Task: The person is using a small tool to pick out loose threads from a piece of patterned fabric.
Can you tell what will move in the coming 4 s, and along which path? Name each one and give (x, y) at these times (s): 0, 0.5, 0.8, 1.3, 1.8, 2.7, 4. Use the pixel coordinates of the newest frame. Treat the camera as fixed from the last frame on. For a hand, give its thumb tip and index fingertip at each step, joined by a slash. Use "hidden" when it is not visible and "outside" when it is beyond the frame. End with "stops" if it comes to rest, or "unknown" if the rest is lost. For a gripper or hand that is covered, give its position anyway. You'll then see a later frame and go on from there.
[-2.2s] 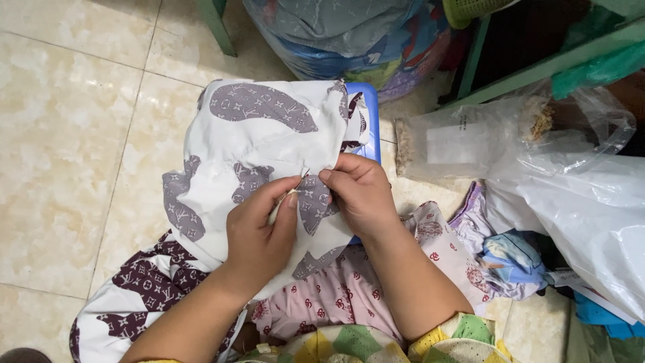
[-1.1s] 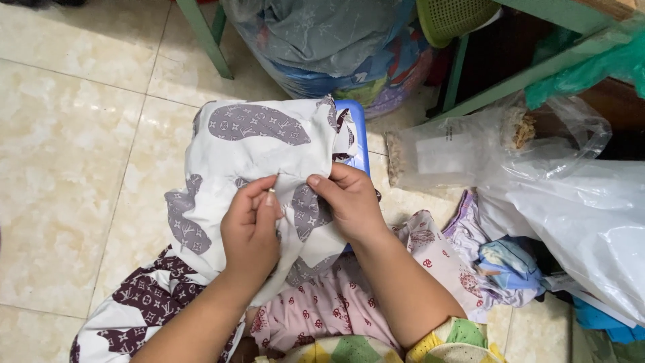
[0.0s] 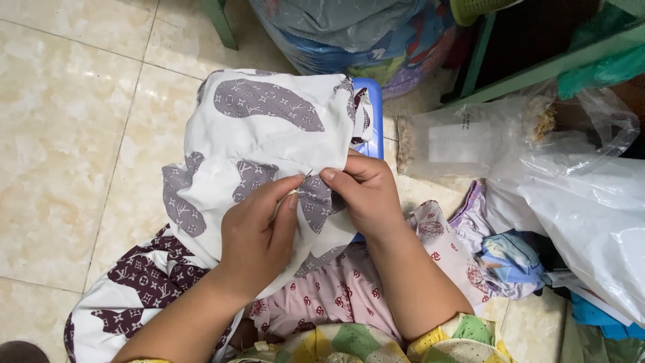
small seam ripper: (296, 189) (289, 193) (294, 186) (297, 189) (297, 189) (296, 188) (295, 206)
left hand: (288, 198)/(300, 178) (281, 203)/(295, 183) (286, 195)/(298, 175) (286, 198)/(300, 178) (301, 218)/(316, 197) (286, 197)/(300, 179) (288, 211)/(301, 194)

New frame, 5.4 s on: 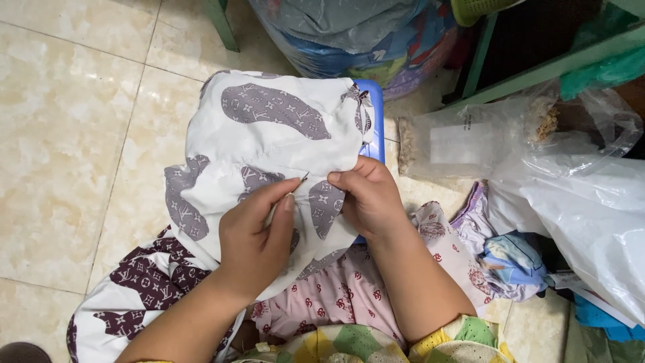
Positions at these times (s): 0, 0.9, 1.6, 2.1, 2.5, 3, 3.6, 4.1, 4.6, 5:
small seam ripper: (293, 191) (296, 188) (299, 191) (297, 190) (297, 189) (295, 187) (294, 201) (297, 188) (297, 190) (291, 208)
right hand: (335, 176)/(326, 168) (333, 176)/(325, 170) (321, 167)/(320, 170) (326, 167)/(320, 167) (324, 168)/(320, 166) (326, 166)/(321, 164) (323, 168)/(320, 167) stops

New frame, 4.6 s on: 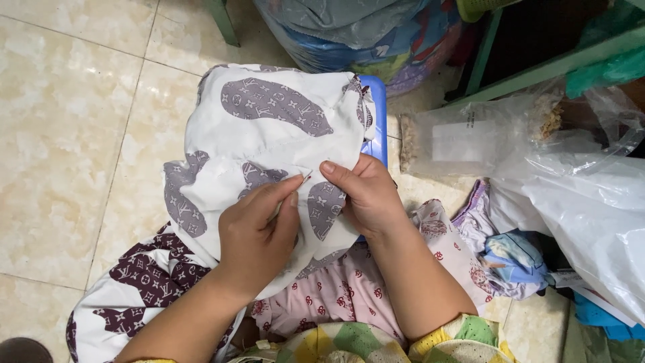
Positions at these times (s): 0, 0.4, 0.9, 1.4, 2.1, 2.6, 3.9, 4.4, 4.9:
small seam ripper: (298, 188) (293, 206) (304, 204) (272, 184) (270, 201) (290, 210) (290, 199) (289, 197) (292, 203)
left hand: (287, 195)/(301, 178) (285, 208)/(299, 189) (306, 194)/(304, 185) (293, 183)/(277, 159) (298, 195)/(277, 171) (289, 212)/(293, 202) (290, 201)/(292, 192) (289, 200)/(290, 193) (292, 200)/(301, 195)
right hand: (323, 166)/(323, 167) (323, 167)/(319, 165) (317, 175)/(319, 179) (318, 174)/(315, 161) (324, 180)/(324, 170) (329, 186)/(325, 177) (329, 181)/(325, 171) stops

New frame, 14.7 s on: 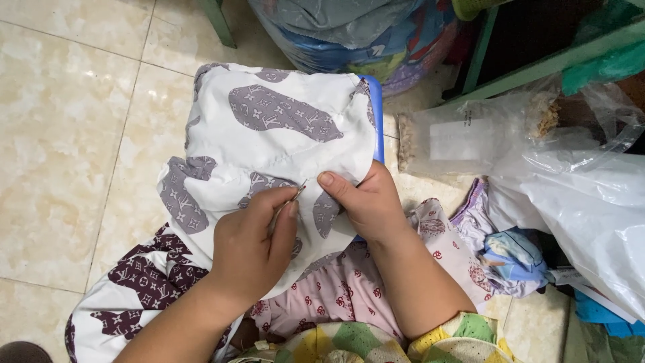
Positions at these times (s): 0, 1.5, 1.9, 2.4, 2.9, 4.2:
left hand: (290, 206)/(292, 192) (290, 207)/(294, 196) (291, 213)/(295, 198) (307, 219)/(321, 185) (304, 251)/(322, 215) (286, 217)/(292, 196)
right hand: (327, 181)/(324, 176) (326, 183)/(322, 174) (328, 178)/(324, 170) (333, 179)/(328, 161) (323, 189)/(319, 164) (324, 191)/(321, 165)

